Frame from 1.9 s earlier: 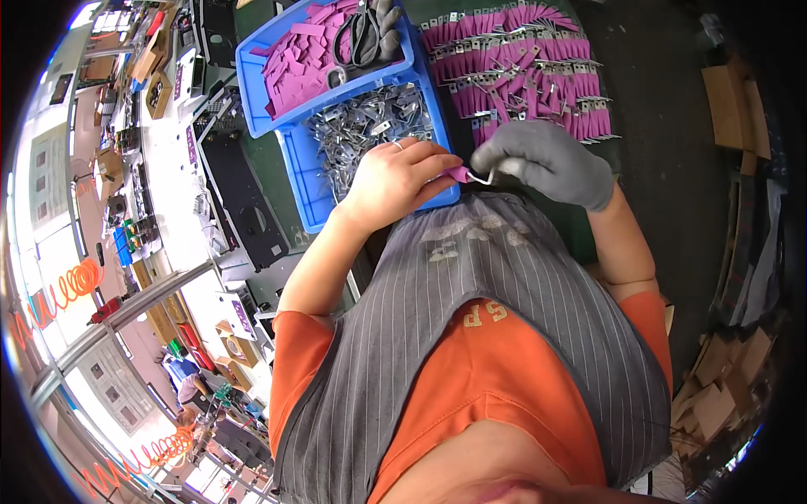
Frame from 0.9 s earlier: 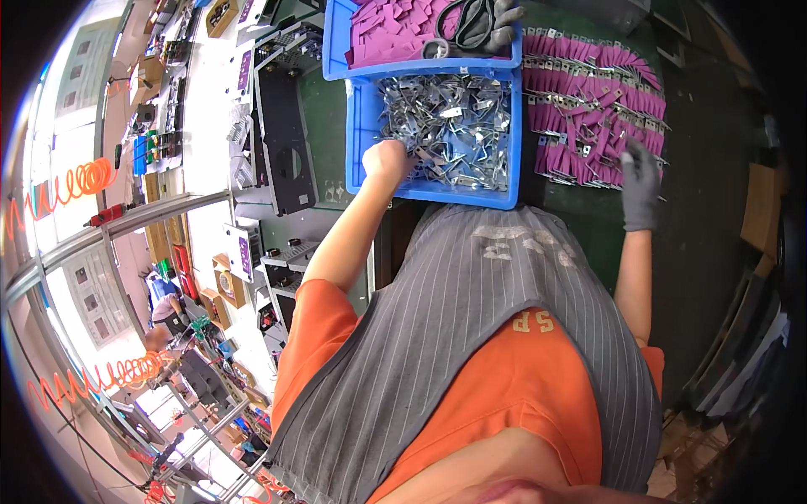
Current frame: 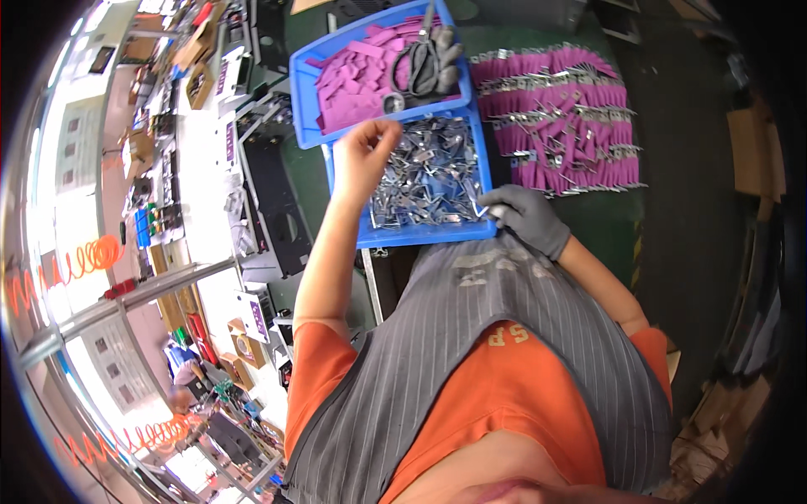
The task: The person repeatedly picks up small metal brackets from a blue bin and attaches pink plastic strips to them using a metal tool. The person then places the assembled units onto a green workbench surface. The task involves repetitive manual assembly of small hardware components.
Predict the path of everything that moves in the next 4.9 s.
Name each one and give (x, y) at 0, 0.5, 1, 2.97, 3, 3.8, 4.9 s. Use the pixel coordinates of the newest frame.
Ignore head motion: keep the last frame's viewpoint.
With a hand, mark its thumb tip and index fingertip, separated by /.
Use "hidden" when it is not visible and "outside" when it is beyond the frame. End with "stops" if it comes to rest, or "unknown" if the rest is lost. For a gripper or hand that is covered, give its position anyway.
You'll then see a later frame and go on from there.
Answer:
bent metal bracket: hidden hidden hidden hidden hidden (453, 157) (482, 199)
left hand: (396, 129)/(394, 129) (355, 100)/(342, 92) (319, 107)/(316, 100) (385, 206)/(376, 204) (385, 210)/(374, 211) (439, 176)/(447, 162) (357, 93)/(346, 85)
right hand: (497, 211)/(484, 201) (494, 211)/(483, 205) (494, 210)/(482, 204) (594, 142)/(593, 130) (599, 141)/(599, 128) (465, 216)/(464, 182) (502, 208)/(496, 201)

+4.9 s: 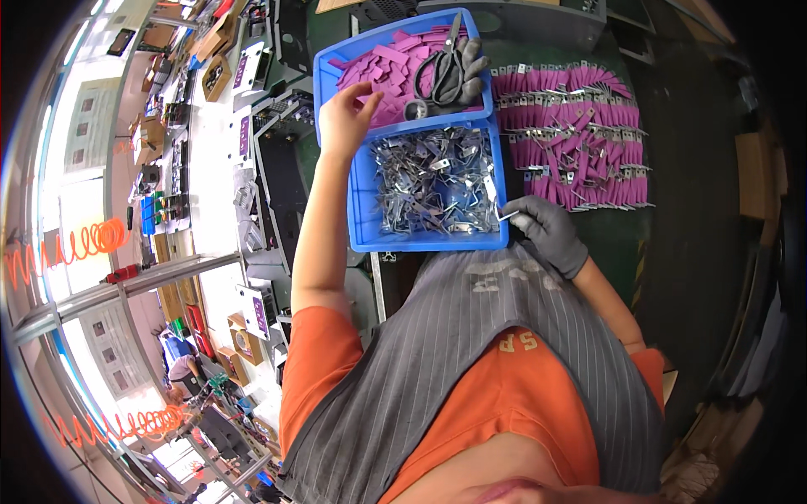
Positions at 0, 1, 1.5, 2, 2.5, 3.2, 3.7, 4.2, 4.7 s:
bent metal bracket: (497, 209) (515, 229) (510, 226) (558, 166) hidden hidden hidden hidden hidden
pink plastic sleeve: hidden (482, 190) (491, 223) (550, 154) hidden hidden hidden hidden hidden
bent metal bracket: hidden hidden hidden hidden hidden (489, 228) (497, 226) (518, 216) (521, 220)
pink plastic sleeve: hidden hidden hidden hidden hidden hidden (348, 86) (473, 175) (483, 187)
left hand: (382, 96)/(370, 87) (479, 195)/(473, 187) (491, 233)/(492, 219) (401, 201)/(393, 193) (410, 216)/(396, 216) (366, 119)/(366, 113) (347, 91)/(344, 87) (465, 182)/(461, 177) (482, 193)/(472, 183)
right hand: (516, 219)/(510, 212) (546, 231)/(530, 220) (523, 213)/(510, 199) (564, 170)/(564, 157) (553, 172)/(552, 154) (507, 215)/(490, 201) (511, 217)/(498, 206) (552, 215)/(537, 194) (550, 218)/(536, 197)

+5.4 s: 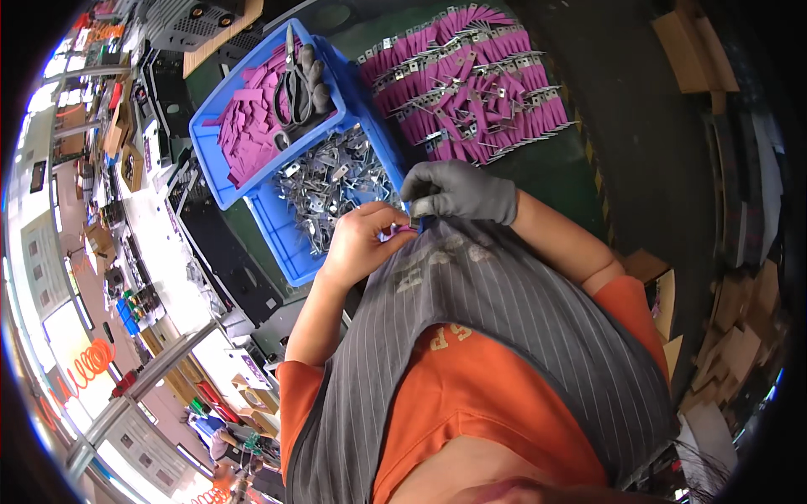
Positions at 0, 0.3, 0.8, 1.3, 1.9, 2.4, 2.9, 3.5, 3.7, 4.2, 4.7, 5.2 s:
bent metal bracket: (411, 220) (468, 109) hidden hidden hidden hidden hidden hidden hidden hidden hidden hidden
pink plastic sleeve: (402, 231) (454, 107) hidden hidden hidden hidden hidden hidden hidden hidden hidden hidden
bent metal bracket: hidden hidden hidden hidden (391, 222) (394, 219) (392, 219) (393, 222) (393, 219) (380, 187) (398, 198) (400, 202)
pink plastic sleeve: hidden hidden hidden hidden hidden hidden hidden hidden (248, 146) (316, 164) (356, 188) (377, 213)
left hand: (407, 236)/(404, 222) (339, 209)/(329, 198) (345, 220)/(342, 211) (352, 218)/(353, 212) (242, 145)/(243, 141) (250, 103)/(238, 116) (260, 139)/(258, 132) (251, 140)/(249, 140) (250, 144)/(243, 147) (321, 171)/(306, 175) (363, 195)/(358, 173) (386, 220)/(380, 206)
right hand: (416, 213)/(406, 197) (471, 110)/(475, 104) (426, 166)/(422, 155) (413, 186)/(411, 175) (406, 211)/(393, 210) (405, 205)/(391, 204) (405, 206)/(391, 204) (405, 208)/(391, 205) (406, 207)/(391, 205) (414, 171)/(393, 162) (423, 172)/(399, 167) (407, 180)/(388, 171)

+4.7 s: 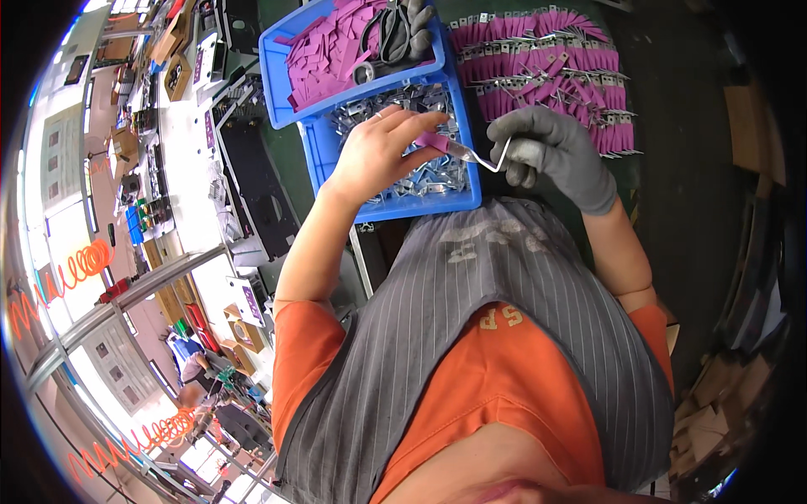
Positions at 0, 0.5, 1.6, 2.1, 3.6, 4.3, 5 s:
pink plastic sleeve: (434, 141) (448, 173) hidden hidden hidden hidden hidden
bent metal bracket: hidden hidden hidden (439, 154) (465, 173) (489, 178) (559, 78)
pink plastic sleeve: hidden hidden hidden hidden (433, 132) (457, 181) (544, 87)
left hand: (438, 150)/(441, 127) (452, 182)/(451, 167) (373, 161)/(372, 156) (411, 148)/(416, 146) (426, 136)/(412, 133) (466, 196)/(469, 176) (375, 173)/(372, 163)
right hand: (515, 145)/(492, 132) (493, 148)/(473, 134) (482, 155)/(477, 142) (465, 156)/(445, 137) (507, 188)/(489, 176) (509, 157)/(488, 140) (565, 96)/(566, 80)

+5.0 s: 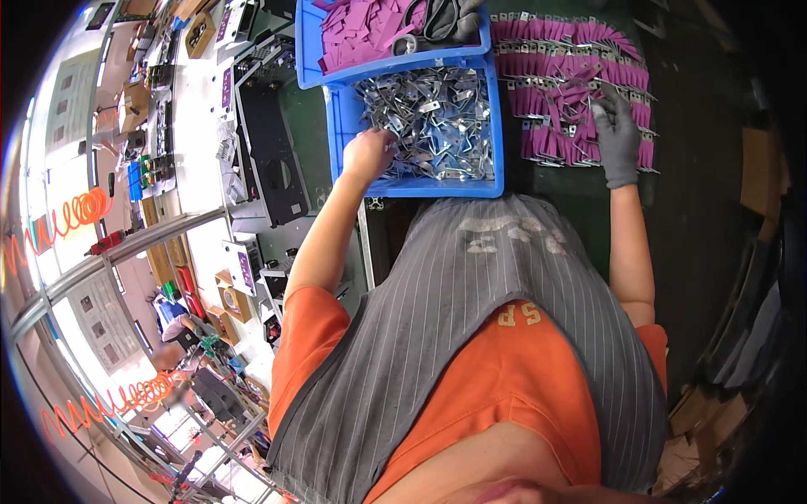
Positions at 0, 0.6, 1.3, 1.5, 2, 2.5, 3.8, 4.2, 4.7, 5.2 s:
bent metal bracket: hidden hidden (464, 171) (467, 172) (475, 171) (501, 162) (515, 197) (581, 91) hidden hidden
pink plastic sleeve: hidden hidden hidden hidden hidden (438, 68) (500, 206) (570, 98) hidden hidden
left hand: (395, 150)/(392, 140) (424, 145)/(420, 142) (360, 22)/(353, 20) (368, 21)/(357, 19) (365, 23)/(361, 20) (438, 71)/(440, 67) (506, 217)/(504, 200) (390, 157)/(377, 158) (399, 146)/(391, 148) (450, 147)/(444, 152)
right hand: (596, 104)/(599, 89) (503, 149)/(496, 127) (485, 165)/(473, 156) (486, 165)/(474, 154) (484, 165)/(471, 155) (521, 168)/(510, 143) (525, 190)/(517, 176) (592, 110)/(593, 91) (516, 147)/(510, 125) (461, 174)/(457, 164)

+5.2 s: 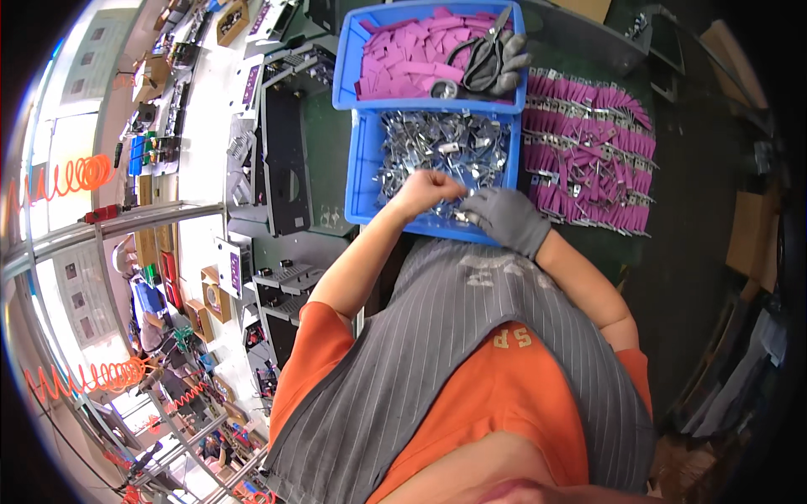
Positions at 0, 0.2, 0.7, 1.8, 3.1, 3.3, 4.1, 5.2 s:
bent metal bracket: (462, 205) (467, 211) (482, 200) (538, 210) (505, 206) (492, 211) (520, 201) (507, 213)
pink plastic sleeve: hidden hidden (420, 65) (501, 198) (487, 94) stops
pink plastic sleeve: hidden hidden hidden hidden hidden hidden (486, 152) (489, 216)
left hand: (463, 191)/(456, 195) (429, 123)/(427, 120) (420, 69)/(419, 64) (498, 208)/(506, 191) (493, 165)/(499, 145) (440, 74)/(445, 66) (481, 153)/(469, 146) (492, 225)/(500, 209)
right hand: (470, 219)/(467, 209) (477, 212)/(470, 203) (493, 197)/(482, 185) (566, 198)/(553, 179) (521, 213)/(510, 201) (514, 224)/(500, 211) (551, 220)/(543, 204) (519, 213)/(516, 198)

